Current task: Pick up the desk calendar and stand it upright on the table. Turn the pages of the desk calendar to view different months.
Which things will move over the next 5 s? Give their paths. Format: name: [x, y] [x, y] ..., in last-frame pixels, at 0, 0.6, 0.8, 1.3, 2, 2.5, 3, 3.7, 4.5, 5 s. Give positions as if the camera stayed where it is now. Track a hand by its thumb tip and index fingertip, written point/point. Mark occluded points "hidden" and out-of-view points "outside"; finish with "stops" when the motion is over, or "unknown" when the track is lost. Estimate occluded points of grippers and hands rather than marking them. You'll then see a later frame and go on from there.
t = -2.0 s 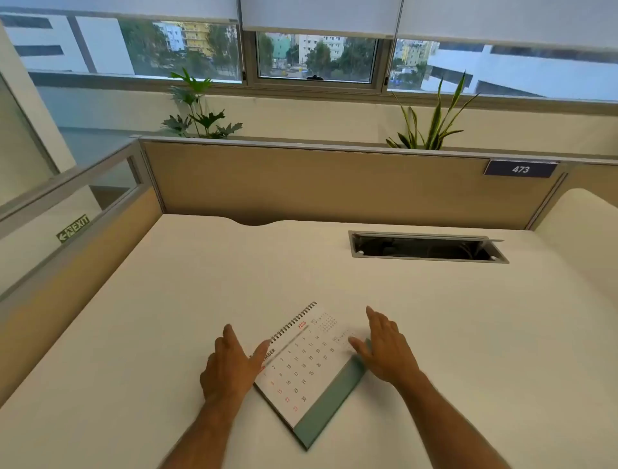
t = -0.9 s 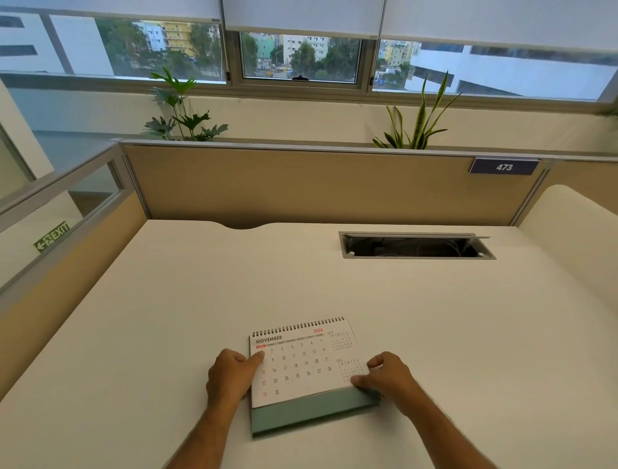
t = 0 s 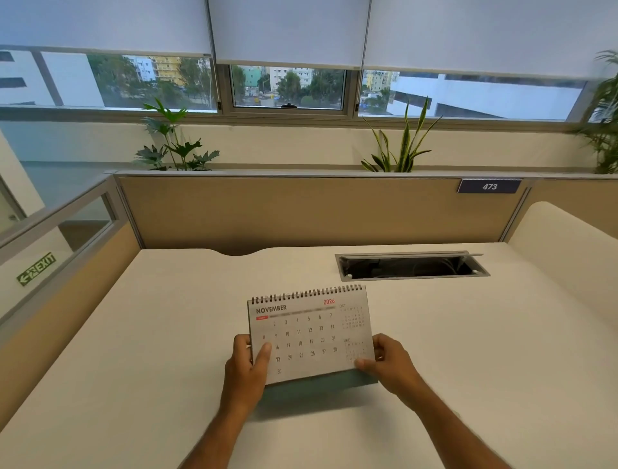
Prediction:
white spiral-bound desk calendar: [311, 340] [309, 291] [313, 276] [318, 256] [302, 261] [299, 259] [299, 260] [301, 257] [303, 251] [297, 249]
left hand: [266, 345]/[257, 345] [276, 305]/[260, 294] [280, 291]/[265, 277] [286, 267]/[274, 256] [275, 272]/[265, 261] [274, 271]/[263, 262] [278, 299]/[250, 277] [271, 312]/[238, 293] stops
right hand: [354, 361]/[363, 350] [348, 313]/[355, 296] [349, 296]/[355, 279] [348, 274]/[353, 260] [332, 275]/[336, 262] [327, 271]/[332, 258] [328, 273]/[338, 260] [339, 267]/[341, 267] [351, 236]/[345, 239] [348, 195]/[326, 215]

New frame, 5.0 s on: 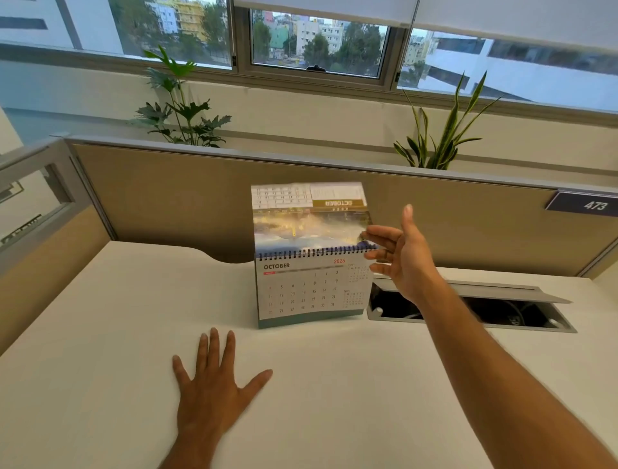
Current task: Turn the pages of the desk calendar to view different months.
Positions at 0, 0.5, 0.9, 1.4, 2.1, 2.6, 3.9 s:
right hand: [405, 210]/[363, 233] [378, 284]/[373, 278] [365, 293]/[368, 286] [363, 294]/[369, 286] [416, 237]/[374, 257] [400, 211]/[353, 235] [366, 295]/[362, 297]

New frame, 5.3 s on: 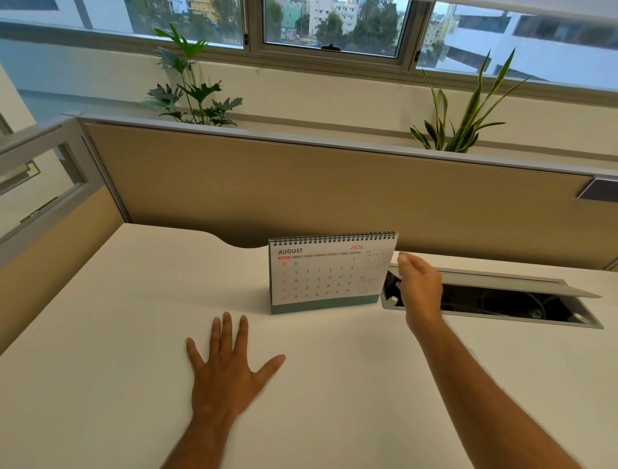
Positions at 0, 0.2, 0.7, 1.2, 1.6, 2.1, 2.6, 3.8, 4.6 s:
right hand: [399, 259]/[391, 256] [388, 272]/[382, 265] [385, 276]/[394, 276] [388, 271]/[397, 280] [450, 216]/[383, 247] [430, 197]/[361, 224] [410, 254]/[396, 261] [391, 270]/[395, 271] [420, 201]/[368, 220]

